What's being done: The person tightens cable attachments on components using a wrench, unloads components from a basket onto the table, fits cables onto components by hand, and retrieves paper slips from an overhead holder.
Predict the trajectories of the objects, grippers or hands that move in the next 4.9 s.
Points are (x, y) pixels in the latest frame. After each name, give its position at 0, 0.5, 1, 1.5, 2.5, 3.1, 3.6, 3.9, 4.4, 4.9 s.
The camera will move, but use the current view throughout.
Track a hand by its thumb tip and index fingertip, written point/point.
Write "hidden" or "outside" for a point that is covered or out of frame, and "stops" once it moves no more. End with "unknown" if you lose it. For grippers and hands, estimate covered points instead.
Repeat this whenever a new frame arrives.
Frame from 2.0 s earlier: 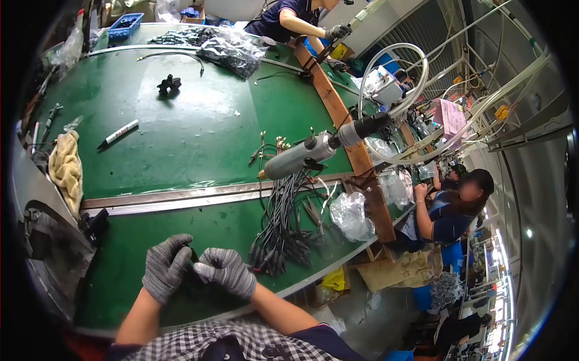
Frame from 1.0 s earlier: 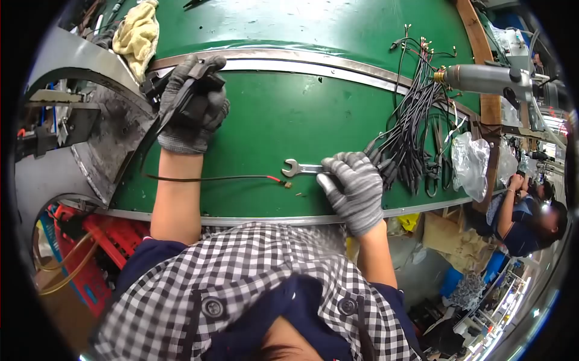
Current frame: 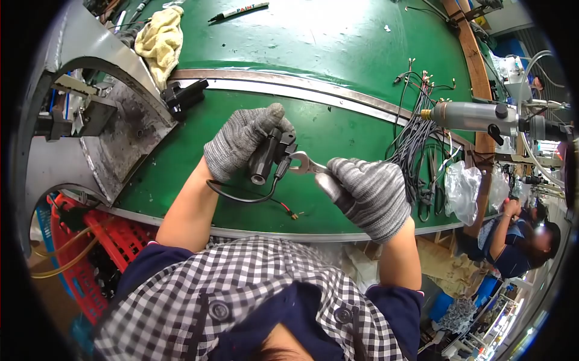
silver open-end wrench: (330, 171) (314, 154) (341, 166) (335, 167) (308, 160) (333, 170) (312, 152) (322, 157) (336, 158) (336, 158)
black lever component: (271, 152) (271, 140) (275, 145) (285, 155) (280, 142) (271, 153) (275, 140) (258, 121) (278, 142) (280, 142)
black cable with red tip: (226, 196) (229, 178) (244, 191) (242, 175) (299, 199) (314, 249) (275, 231) (276, 218) hidden hidden
left hand: (279, 103)/(287, 137) (272, 98)/(282, 122) (271, 100)/(282, 121) (291, 115)/(293, 139) (262, 105)/(281, 116) (277, 108)/(276, 128) (272, 102)/(287, 129) (238, 90)/(262, 100) (265, 114)/(274, 110) (271, 116)/(280, 118)
right hand: (326, 177)/(339, 173) (301, 162)/(318, 165) (329, 167)/(341, 169) (323, 165)/(340, 165) (295, 157)/(293, 158) (321, 173)/(330, 164) (290, 158)/(298, 158) (306, 157)/(310, 152) (282, 142)/(288, 143) (289, 141)/(291, 147)

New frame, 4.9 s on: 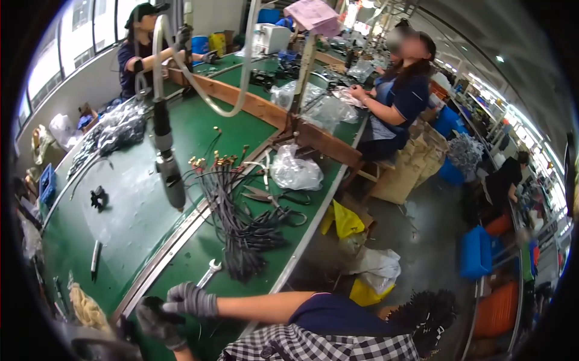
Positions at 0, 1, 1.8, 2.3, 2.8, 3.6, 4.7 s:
black cable with red tip: hidden hidden (235, 305) (242, 303) (247, 302) (247, 302) (259, 297)

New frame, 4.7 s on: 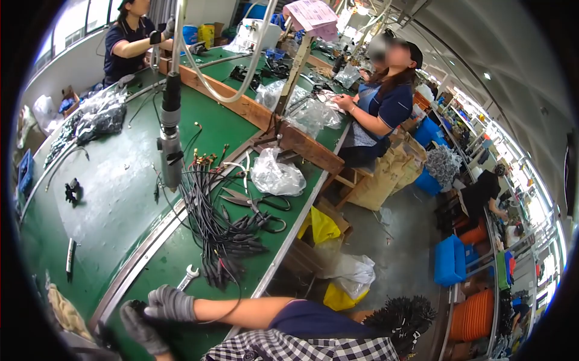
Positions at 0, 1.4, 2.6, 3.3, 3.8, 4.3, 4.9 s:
black lever component: (145, 312) (140, 317) (142, 320) (143, 318) (110, 336) (135, 325) (134, 323)
black cable with red tip: (238, 303) (241, 306) (254, 312) (236, 317) outside (169, 354) (161, 345)
left hand: (131, 309)/(128, 303) (130, 316)/(125, 308) (122, 316)/(128, 311) (124, 312)/(131, 310) (96, 324)/(103, 322) (118, 313)/(120, 314) (115, 310)/(124, 312)
right hand: (147, 310)/(157, 307) (142, 315)/(155, 312) (142, 318)/(157, 319) (144, 317)/(160, 317) (182, 331)/(170, 316) (178, 308)/(170, 294) (171, 300)/(171, 294)

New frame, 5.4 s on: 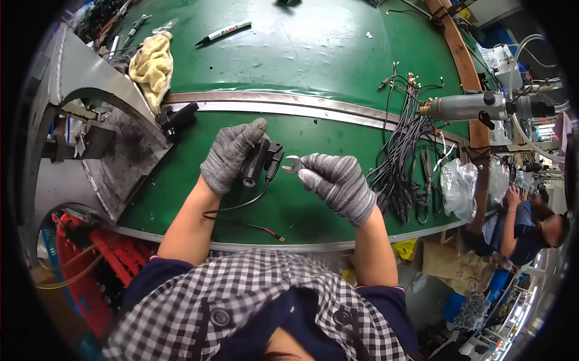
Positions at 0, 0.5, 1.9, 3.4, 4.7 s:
silver open-end wrench: (317, 168) (279, 155) hidden (298, 178) (298, 159)
black lever component: (261, 161) (237, 151) (257, 189) (256, 148) (269, 147)
black cable with red tip: (210, 213) hidden hidden hidden (198, 173)
left hand: (261, 125)/(263, 148) (250, 140)/(255, 128) (284, 163)/(273, 173) (256, 122)/(261, 136) (253, 123)/(269, 137)
right hand: (304, 173)/(303, 173) (290, 168)/(292, 166) (295, 194)/(298, 190) (292, 182)/(292, 173) (286, 159)/(288, 158)

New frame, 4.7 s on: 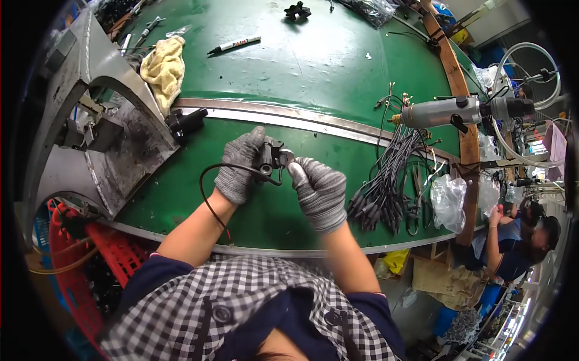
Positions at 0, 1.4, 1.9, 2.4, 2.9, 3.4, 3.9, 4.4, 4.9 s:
silver open-end wrench: (299, 168) (318, 187) stops
black lever component: (270, 157) (240, 130) (262, 149) (346, 99) (403, 69) stops
black cable with red tip: (203, 176) hidden hidden (315, 175) (364, 72) stops
black lever component: (297, 12) (297, 12) (297, 12) (297, 12) (297, 12) (301, 12) (275, 53) (334, 132) (308, 145)
left hand: (260, 132)/(273, 146) (237, 115)/(251, 115) (262, 125)/(274, 124) (250, 136)/(249, 129) (260, 43)/(254, 33) (304, 18)/(304, 4) (283, 51)/(283, 48) (325, 134)/(345, 119) (298, 146)/(321, 139)
right hand: (289, 167)/(291, 166) (260, 229)/(266, 226) (301, 214)/(288, 206) (352, 100)/(341, 101) (335, 164)/(341, 148) (332, 168)/(333, 159) (379, 175)/(385, 170) (382, 179)/(386, 173) (465, 174)/(467, 165)

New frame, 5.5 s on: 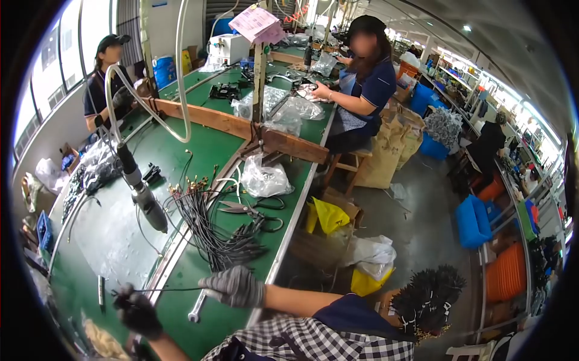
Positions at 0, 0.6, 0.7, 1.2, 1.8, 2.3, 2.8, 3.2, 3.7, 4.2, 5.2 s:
black lever component: (129, 302) (121, 306) (129, 303) (137, 271) (173, 278) (165, 268) (174, 272) (173, 275) (170, 275) (182, 272) (182, 274)
black cable with red tip: (176, 289) (167, 281) (221, 246) (196, 259) (189, 266) (190, 276) (200, 270) (205, 273) (204, 266) (194, 282) (202, 271)
left hand: (124, 311)/(122, 296) (108, 304)/(109, 287) (114, 297)/(116, 280) (124, 266)/(134, 252) (152, 261)/(170, 251) (143, 262)/(160, 249) (158, 265)/(163, 247) (166, 283)/(172, 266) (158, 276)/(174, 258) (164, 264)/(176, 247) (174, 265)/(171, 258)
right hand: (210, 290)/(201, 279) (221, 266)/(214, 256) (233, 251)/(224, 240) (216, 278)/(207, 268) (214, 256)/(204, 254) (203, 272)/(193, 266) (198, 277)/(195, 263) (200, 280)/(196, 266) (201, 274)/(196, 259) (192, 287)/(187, 275) (198, 274)/(195, 261)

